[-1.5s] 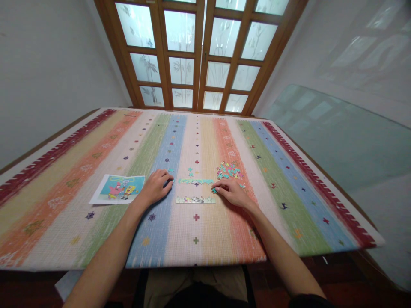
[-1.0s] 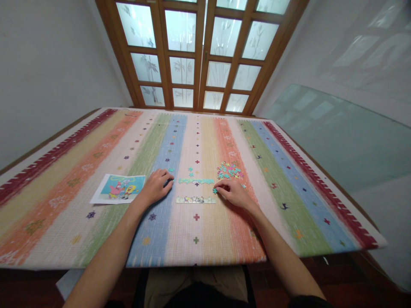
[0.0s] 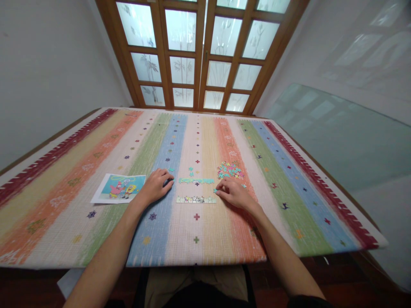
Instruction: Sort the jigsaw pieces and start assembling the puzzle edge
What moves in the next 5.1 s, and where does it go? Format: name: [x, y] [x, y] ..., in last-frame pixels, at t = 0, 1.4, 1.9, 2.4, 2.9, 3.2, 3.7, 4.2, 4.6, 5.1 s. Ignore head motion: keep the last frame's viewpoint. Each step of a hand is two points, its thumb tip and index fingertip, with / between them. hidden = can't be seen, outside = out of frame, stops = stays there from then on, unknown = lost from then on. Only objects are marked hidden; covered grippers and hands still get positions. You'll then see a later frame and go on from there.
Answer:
teal jigsaw edge piece: [215, 191] [178, 187] [178, 191] stops
left hand: [172, 181]/[173, 182] [176, 201]/[177, 188] [176, 201]/[175, 194] [176, 202]/[177, 197] [177, 202]/[179, 201] [176, 202]/[179, 201] [165, 188]/[167, 185] [163, 178]/[160, 182] [162, 177]/[160, 178] [169, 171]/[171, 170]
right hand: [217, 192]/[217, 192] [179, 192]/[176, 191] [179, 192]/[175, 190] [179, 192]/[177, 192] [184, 199]/[182, 198] [182, 205]/[183, 199] [196, 193]/[193, 190] [215, 181]/[211, 182] stops

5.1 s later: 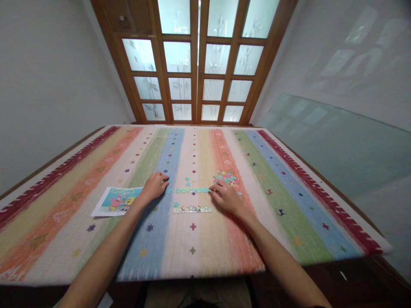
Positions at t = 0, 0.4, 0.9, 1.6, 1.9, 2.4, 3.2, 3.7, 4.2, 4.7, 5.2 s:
teal jigsaw edge piece: [169, 180] [170, 181] [201, 188] [210, 196] [210, 202] stops
left hand: [168, 182]/[169, 181] [168, 182]/[167, 183] [203, 192]/[196, 189] [186, 206]/[188, 203] [193, 238]/[198, 219] [206, 249]/[206, 219] [206, 248]/[206, 218] [182, 234]/[180, 214] [186, 232]/[181, 213] [184, 229]/[181, 212] [184, 229]/[180, 212]
right hand: [213, 192]/[209, 192] [211, 191]/[208, 192] [203, 191]/[203, 194] [211, 194]/[211, 198] [210, 201]/[212, 205] [211, 202]/[211, 205] [212, 204]/[212, 204] [213, 212]/[212, 207] [214, 209]/[215, 211] [212, 210]/[211, 202] [212, 210]/[211, 203]

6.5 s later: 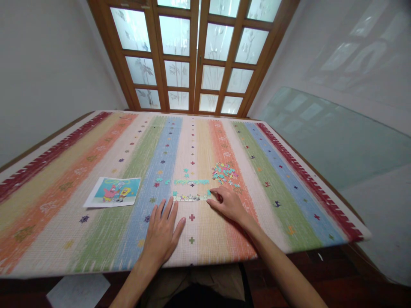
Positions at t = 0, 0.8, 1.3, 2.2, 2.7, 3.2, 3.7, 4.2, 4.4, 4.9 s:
left hand: [182, 219]/[179, 202] [182, 218]/[179, 202] [183, 216]/[181, 200] [182, 216]/[180, 200] [182, 216]/[181, 200] [177, 211]/[178, 198] [157, 180]/[154, 175] [158, 181]/[156, 182] [158, 181]/[156, 182] [158, 183]/[160, 183]

